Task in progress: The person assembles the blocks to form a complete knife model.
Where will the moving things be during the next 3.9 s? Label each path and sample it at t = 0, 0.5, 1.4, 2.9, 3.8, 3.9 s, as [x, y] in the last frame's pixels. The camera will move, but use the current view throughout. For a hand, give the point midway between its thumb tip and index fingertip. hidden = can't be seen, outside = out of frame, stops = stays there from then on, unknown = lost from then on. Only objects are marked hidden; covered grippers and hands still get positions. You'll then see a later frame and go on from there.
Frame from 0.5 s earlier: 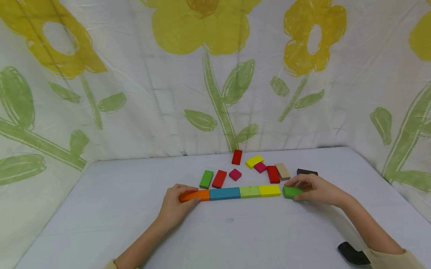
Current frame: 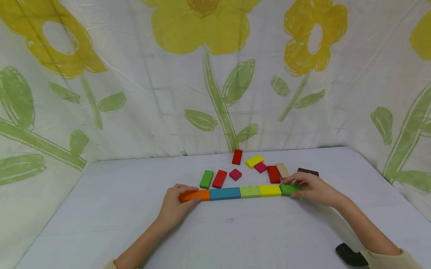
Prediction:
right hand: [283, 189] [282, 189] [281, 190] [261, 175] [220, 168] [219, 169]

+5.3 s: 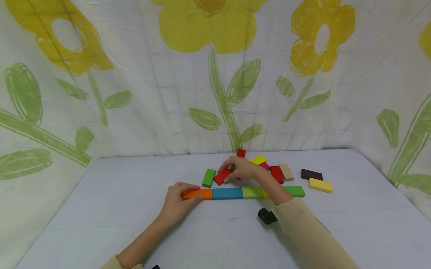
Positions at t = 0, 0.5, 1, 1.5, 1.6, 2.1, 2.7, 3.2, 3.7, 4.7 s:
red rectangular block: [223, 176] [223, 174] [225, 176] [229, 187] [230, 190] [231, 198] [233, 203] stops
right hand: [219, 177] [219, 175] [220, 177] [224, 188] [225, 190] [226, 199] [228, 204] stops

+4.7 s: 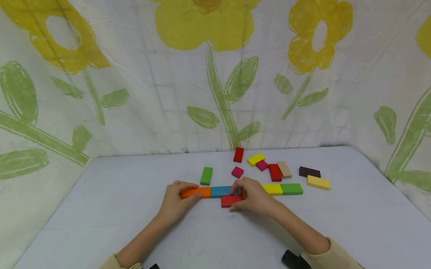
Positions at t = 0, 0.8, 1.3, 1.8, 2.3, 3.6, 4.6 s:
green rectangular block: [207, 176] [207, 176] [207, 176] [207, 176] [206, 176] [210, 176] [221, 184]
right hand: [228, 202] [225, 196] [213, 178] [202, 177] [202, 178] [205, 177] [217, 186]

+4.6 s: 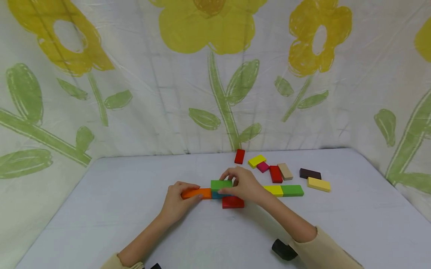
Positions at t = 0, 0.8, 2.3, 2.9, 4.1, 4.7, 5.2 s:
green rectangular block: [222, 185] [231, 204] [234, 213] stops
right hand: [218, 187] [227, 206] [230, 214] [230, 214] [244, 189] [259, 172] [267, 169]

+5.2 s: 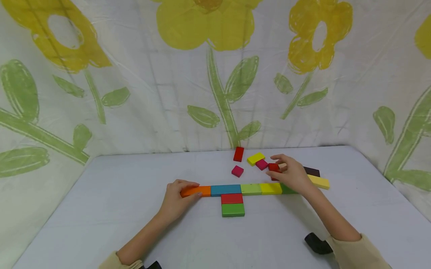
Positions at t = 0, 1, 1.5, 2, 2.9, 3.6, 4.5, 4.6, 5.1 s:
red rectangular block: [275, 171] [273, 172] [272, 170] [272, 169] [273, 165] [265, 171] [249, 189] [248, 192] [240, 205]
right hand: [266, 166] [269, 171] [266, 170] [267, 168] [267, 163] [260, 171] [243, 190] [241, 192] [233, 205]

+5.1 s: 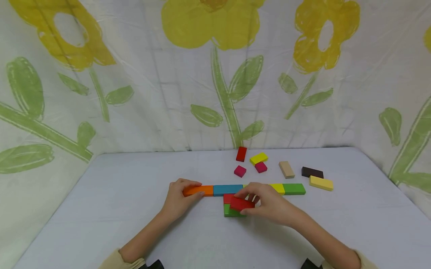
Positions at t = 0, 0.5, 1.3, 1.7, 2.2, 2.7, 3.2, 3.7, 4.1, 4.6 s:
red rectangular block: [242, 205] [237, 214] [236, 221] stops
left hand: [199, 190] [200, 190] [199, 190] [199, 190] [199, 190] [199, 190] [198, 185] [211, 188] [226, 196] [230, 206]
right hand: [235, 205] [229, 215] [228, 223] [228, 225] [228, 224] [229, 223] [230, 219] [240, 200] [249, 176] [256, 155]

